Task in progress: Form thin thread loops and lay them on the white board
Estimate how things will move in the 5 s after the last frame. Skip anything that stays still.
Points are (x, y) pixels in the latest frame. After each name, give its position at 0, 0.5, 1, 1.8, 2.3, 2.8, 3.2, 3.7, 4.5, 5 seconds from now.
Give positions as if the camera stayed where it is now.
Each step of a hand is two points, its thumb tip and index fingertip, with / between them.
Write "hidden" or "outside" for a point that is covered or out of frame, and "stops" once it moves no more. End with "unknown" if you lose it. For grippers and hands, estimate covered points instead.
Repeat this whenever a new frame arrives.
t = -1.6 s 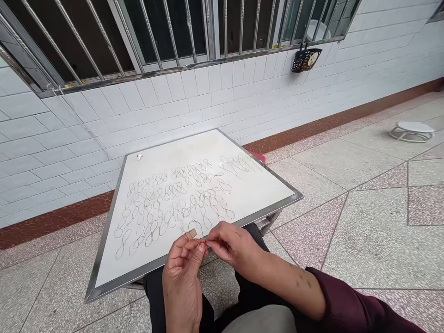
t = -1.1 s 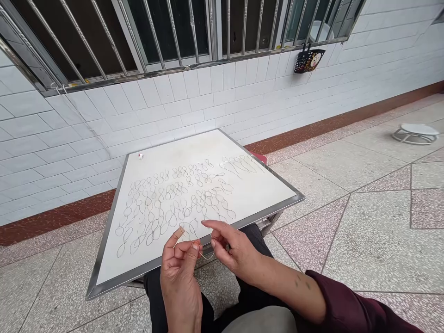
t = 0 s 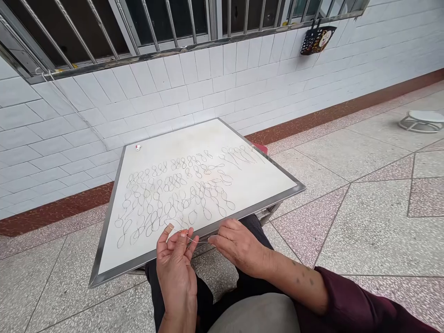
thin thread loop: (199, 240) (200, 242) (193, 231) (194, 233) (194, 234) (193, 240) (205, 234) (204, 230) (204, 228) (206, 230)
left hand: (184, 230)/(172, 226) (188, 229)/(173, 224) (190, 228)/(172, 220) (190, 224)/(171, 217) (184, 223)/(167, 218) (176, 226)/(156, 219) (202, 230)/(182, 217) (204, 229)/(184, 218) (201, 229)/(186, 218) (203, 229)/(189, 218)
right hand: (215, 244)/(210, 245) (215, 247)/(211, 248) (195, 249)/(199, 245) (205, 244)/(204, 244) (208, 250)/(205, 245) unknown

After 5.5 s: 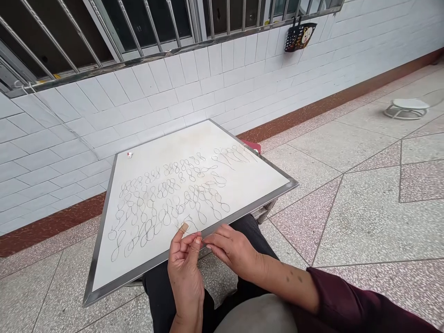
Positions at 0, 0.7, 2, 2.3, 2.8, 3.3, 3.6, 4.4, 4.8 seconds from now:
thin thread loop: (201, 238) (212, 243) (209, 246) (209, 247) (208, 249) stops
left hand: (196, 236)/(184, 225) (211, 242)/(199, 224) (209, 246)/(190, 228) (209, 250)/(194, 230) (210, 250)/(193, 233) (206, 249)/(191, 236) (206, 251)/(190, 235) (206, 249)/(194, 236) (206, 247)/(194, 235)
right hand: (209, 246)/(203, 245) (211, 235)/(215, 241) (208, 242)/(212, 238) (209, 239)/(213, 243) (208, 242)/(210, 243) (213, 239)/(207, 234) (217, 243)/(209, 243) (217, 247)/(213, 254) (214, 246)/(212, 251)

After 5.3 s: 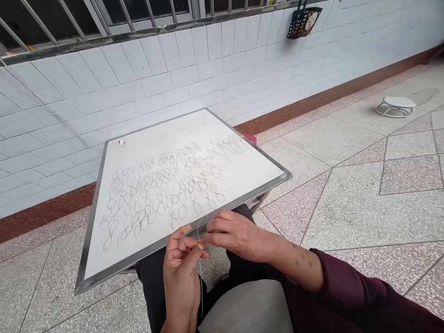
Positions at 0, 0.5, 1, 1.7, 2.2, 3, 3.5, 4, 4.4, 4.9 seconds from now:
thin thread loop: (201, 240) (203, 244) (206, 250) (198, 240) (203, 243) (209, 246) (187, 238) (190, 234) (197, 234) (203, 240)
left hand: (201, 240)/(188, 227) (201, 243)/(189, 230) (208, 246)/(194, 227) (195, 242)/(179, 226) (199, 244)/(186, 228) (207, 247)/(194, 230) (186, 237)/(168, 227) (188, 233)/(175, 226) (196, 233)/(180, 223) (197, 237)/(185, 221)
right hand: (212, 239)/(209, 245) (209, 245)/(209, 249) (205, 240)/(204, 245) (205, 227)/(205, 230) (207, 224)/(214, 231) (206, 220)/(217, 228) (193, 255)/(199, 251) (201, 251)/(198, 248) (206, 247)/(203, 249) (210, 246)/(208, 249)

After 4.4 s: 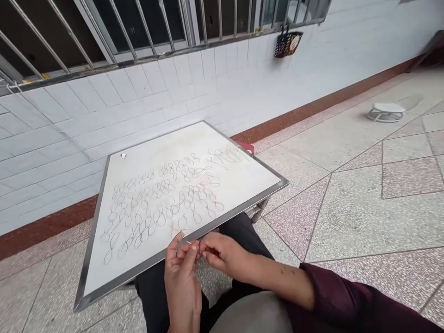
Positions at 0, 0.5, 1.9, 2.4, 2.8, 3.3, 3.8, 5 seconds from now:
thin thread loop: (196, 245) (202, 251) (197, 255) (197, 251) (201, 247) (203, 239) (207, 241) (218, 235)
left hand: (195, 243)/(180, 234) (196, 248)/(184, 232) (185, 242)/(171, 236) (184, 239)/(172, 233) (190, 238)/(180, 230) (196, 239)/(183, 229) (209, 239)/(189, 224) (220, 256)/(212, 239)
right hand: (205, 258)/(202, 260) (209, 256)/(206, 260) (205, 266)/(211, 270) (206, 261)/(209, 266) (209, 256)/(211, 261) (207, 245)/(203, 239) (204, 237)/(206, 239) (215, 224)/(217, 229)

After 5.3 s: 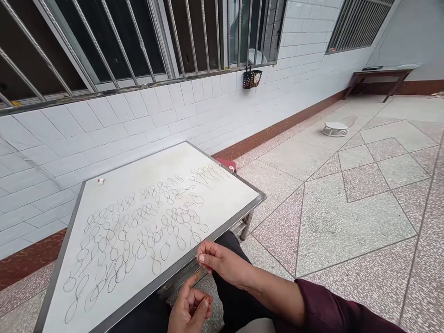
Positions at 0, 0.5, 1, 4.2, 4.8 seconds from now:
thin thread loop: (201, 264) (195, 281) (194, 275) hidden hidden
left hand: (205, 291)/(201, 273) (194, 282)/(184, 265) (196, 279)/(184, 265) unknown
right hand: (197, 256)/(201, 260) (195, 279)/(201, 278) (195, 284)/(198, 270) (210, 194)/(209, 196) (202, 196)/(202, 198)

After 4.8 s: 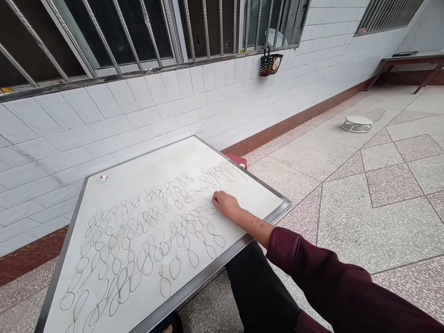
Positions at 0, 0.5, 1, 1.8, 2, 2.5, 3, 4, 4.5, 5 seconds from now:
thin thread strand: (212, 199) (194, 274) (196, 331) outside outside outside outside outside outside outside
right hand: (215, 200)/(215, 203) (208, 265)/(208, 269) (204, 329)/(206, 332) outside outside outside outside outside outside outside

